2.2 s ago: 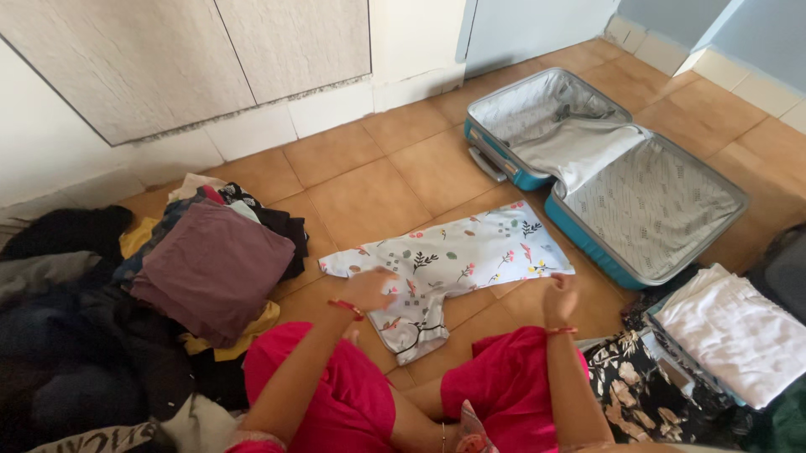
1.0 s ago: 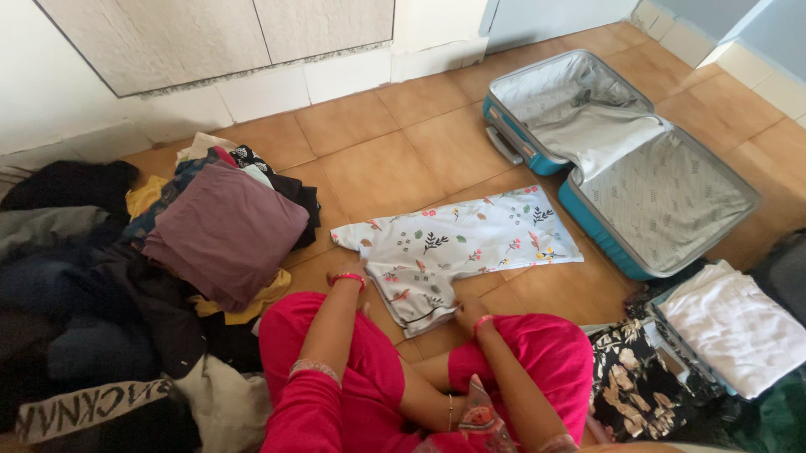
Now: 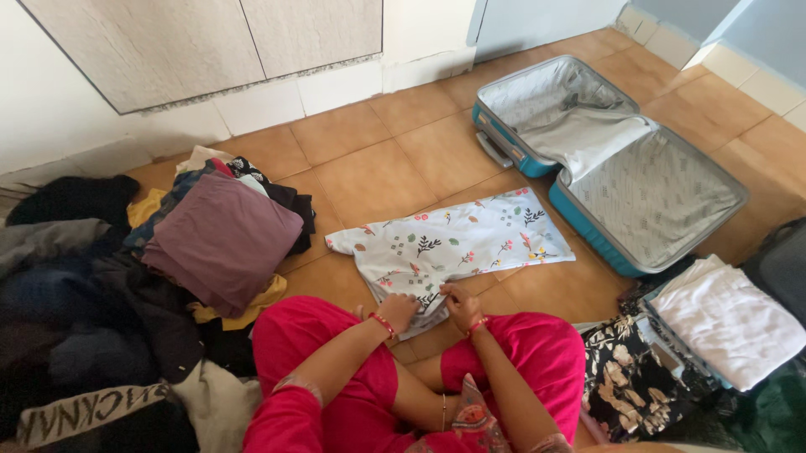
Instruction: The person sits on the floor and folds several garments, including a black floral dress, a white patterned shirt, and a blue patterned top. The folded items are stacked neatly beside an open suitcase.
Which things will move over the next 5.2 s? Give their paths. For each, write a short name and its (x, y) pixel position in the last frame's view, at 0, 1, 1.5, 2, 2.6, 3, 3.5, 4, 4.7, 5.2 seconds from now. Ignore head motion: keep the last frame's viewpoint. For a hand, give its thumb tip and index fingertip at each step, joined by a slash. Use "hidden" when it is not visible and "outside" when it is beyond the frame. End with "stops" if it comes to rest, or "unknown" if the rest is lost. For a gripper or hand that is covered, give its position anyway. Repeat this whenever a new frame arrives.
white floral shirt: (447, 245) (451, 247) (451, 255) (458, 257) (457, 255) (460, 256) (412, 273) (436, 272) stops
left hand: (410, 317)/(416, 309) (407, 323)/(417, 310) (425, 328)/(419, 311) (404, 267)/(398, 263) (388, 291)/(349, 261) (395, 284)/(366, 254) (323, 250)/(313, 236) (399, 265)/(397, 249) (396, 291)/(388, 282) (388, 278)/(370, 259)
right hand: (447, 295)/(443, 287) (434, 316)/(434, 306) (433, 302)/(429, 299) (433, 274)/(439, 258) (432, 285)/(437, 276) (435, 287)/(430, 277) (432, 280)/(439, 264) (458, 254)/(439, 264) (434, 278)/(434, 256) (426, 281)/(425, 261)

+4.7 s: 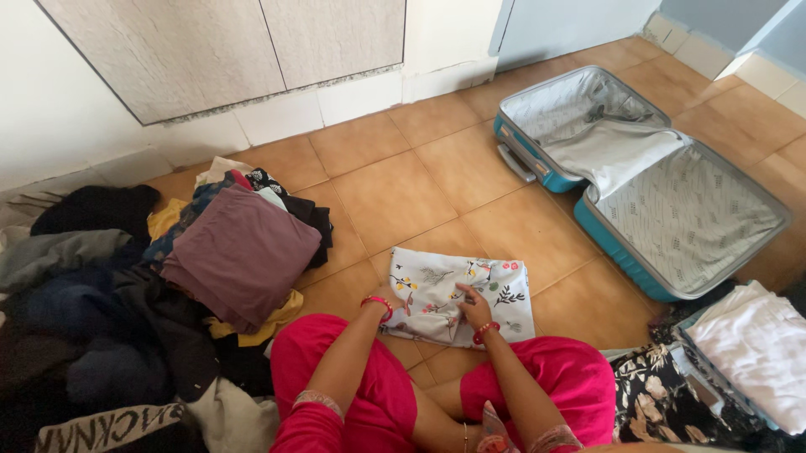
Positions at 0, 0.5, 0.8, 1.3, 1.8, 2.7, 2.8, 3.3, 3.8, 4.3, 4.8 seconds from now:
white floral shirt: (456, 294) (453, 293) (457, 295) (458, 299) (451, 298) (427, 295) (429, 294) (456, 280) (463, 280) (470, 279) (474, 276)
left hand: (410, 310)/(402, 300) (403, 296)/(385, 275) (405, 295)/(387, 273) (408, 292)/(386, 271) (399, 263)/(398, 255) (337, 248)/(335, 245) (339, 242)/(336, 243) (367, 266)/(347, 252) (398, 289)/(400, 283) (393, 280)/(385, 271) (387, 292)/(379, 285)
right hand: (450, 299)/(452, 275) (443, 302)/(442, 281) (440, 303)/(442, 279) (430, 300)/(431, 283) (426, 293)/(433, 266) (502, 301)/(513, 294) (503, 294)/(507, 287) (547, 294)/(555, 286) (491, 290)/(497, 260) (421, 273)/(440, 255) (423, 282)/(420, 275)

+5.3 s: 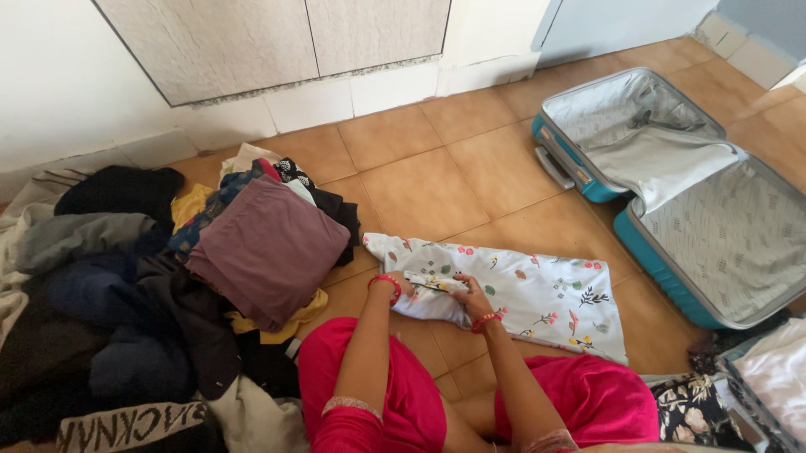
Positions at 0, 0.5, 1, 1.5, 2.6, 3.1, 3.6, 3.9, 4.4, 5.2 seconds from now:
white floral shirt: (499, 289) (502, 290) (501, 291) (514, 303) (518, 307) (481, 295) (473, 298) (474, 293) (478, 297) (476, 303)
left hand: (415, 298)/(402, 291) (406, 295)/(387, 273) (403, 274)/(391, 275) (451, 272)/(440, 260) (445, 313)/(433, 309) (431, 267)/(434, 268) (466, 279)/(462, 280) (449, 273)/(443, 283) (449, 304)/(439, 288) (449, 318)/(439, 291)
right hand: (450, 292)/(452, 275) (454, 293)/(464, 269) (415, 314)/(419, 283) (458, 299)/(450, 289) (460, 285)/(487, 264) (449, 253)/(438, 252) (489, 286)/(494, 281) (493, 293)/(495, 261) (502, 317)/(524, 290) (497, 316)/(513, 316)

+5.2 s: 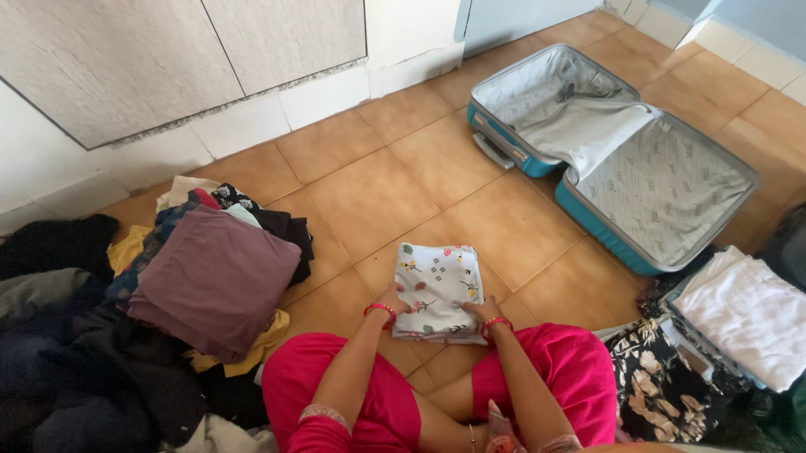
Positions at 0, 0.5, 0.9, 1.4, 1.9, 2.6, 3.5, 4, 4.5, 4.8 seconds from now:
white floral shirt: (438, 292) (438, 292) (432, 308) (528, 353) (712, 404) (668, 403) (668, 392) (661, 389) (663, 400) (667, 399)
left hand: (415, 312)/(401, 288) (415, 307)/(403, 301) (412, 322)/(404, 290) (480, 350)/(478, 317) (654, 366)/(664, 327) (612, 388)/(616, 366) (635, 411)/(669, 358) (639, 385)/(592, 341) (623, 373)/(591, 355) (624, 373)/(602, 346)
right hand: (459, 300)/(475, 297) (468, 310)/(474, 275) (451, 323)/(441, 309) (573, 369)/(564, 336) outside/(786, 423) outside/(703, 432) (664, 380)/(699, 374) (663, 380)/(698, 376) (668, 382)/(705, 380) (668, 385)/(704, 384)

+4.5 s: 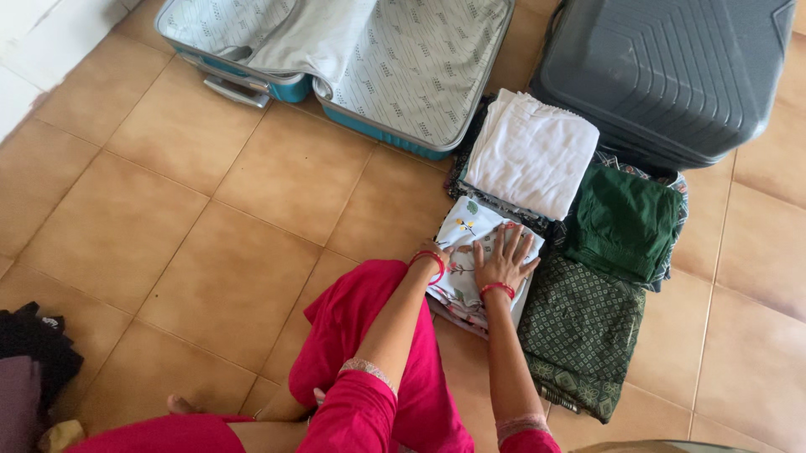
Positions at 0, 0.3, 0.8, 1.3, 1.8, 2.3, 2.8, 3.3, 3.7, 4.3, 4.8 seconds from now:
white floral shirt: (485, 255) (486, 256) (491, 265) (490, 273) (492, 269) (464, 278) (463, 274) (468, 281) (562, 317) (595, 318) (583, 335)
left hand: (454, 247)/(429, 243) (451, 249)/(429, 234) (458, 260)/(437, 234) (452, 248)/(445, 227) (456, 228)/(449, 232) (468, 246)/(466, 231) (469, 251)/(468, 229) (457, 250)/(459, 227) (518, 290)/(525, 278) (540, 332)/(527, 316) (525, 349)/(517, 330)
right hand: (476, 243)/(503, 224) (478, 245)/(505, 227) (472, 277)/(496, 254) (444, 293)/(464, 265) (502, 269)/(486, 269) (432, 295)/(440, 263) (516, 266)/(493, 255) (533, 282)/(507, 262) (588, 328)/(600, 301) (613, 351)/(636, 348) (599, 372)/(622, 357)

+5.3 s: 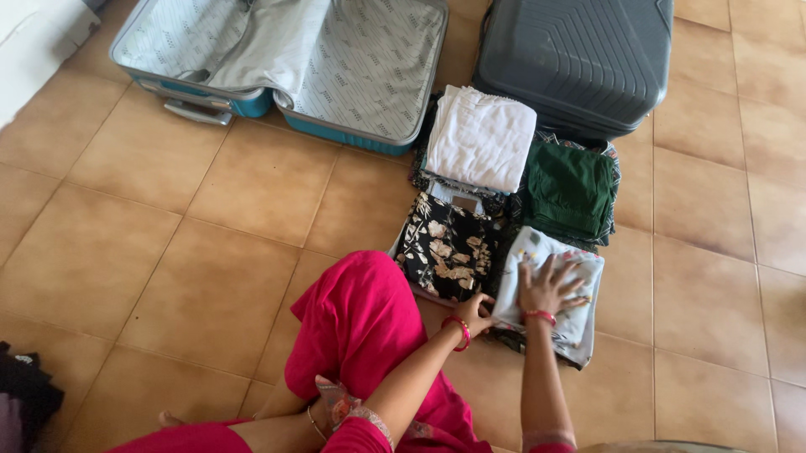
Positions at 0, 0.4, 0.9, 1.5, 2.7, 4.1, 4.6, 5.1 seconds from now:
mauve folded garment: (8, 425) (8, 425) (8, 425) (8, 425) outside (187, 335) (134, 342) (101, 368)
blue patterned top: hidden hidden hidden outside outside (81, 384) outside outside
left hand: (499, 322)/(492, 303) (503, 324)/(496, 303) (367, 283)/(366, 264) outside outside (118, 317)/(110, 317) (38, 335)/(16, 326) (271, 399)/(259, 362)
right hand: (524, 262)/(555, 251) (520, 263)/(558, 252) (410, 258)/(442, 235) (245, 355)/(237, 313) (235, 351)/(229, 309) (233, 320)/(240, 279) (169, 342)/(181, 291) (205, 261)/(211, 242)

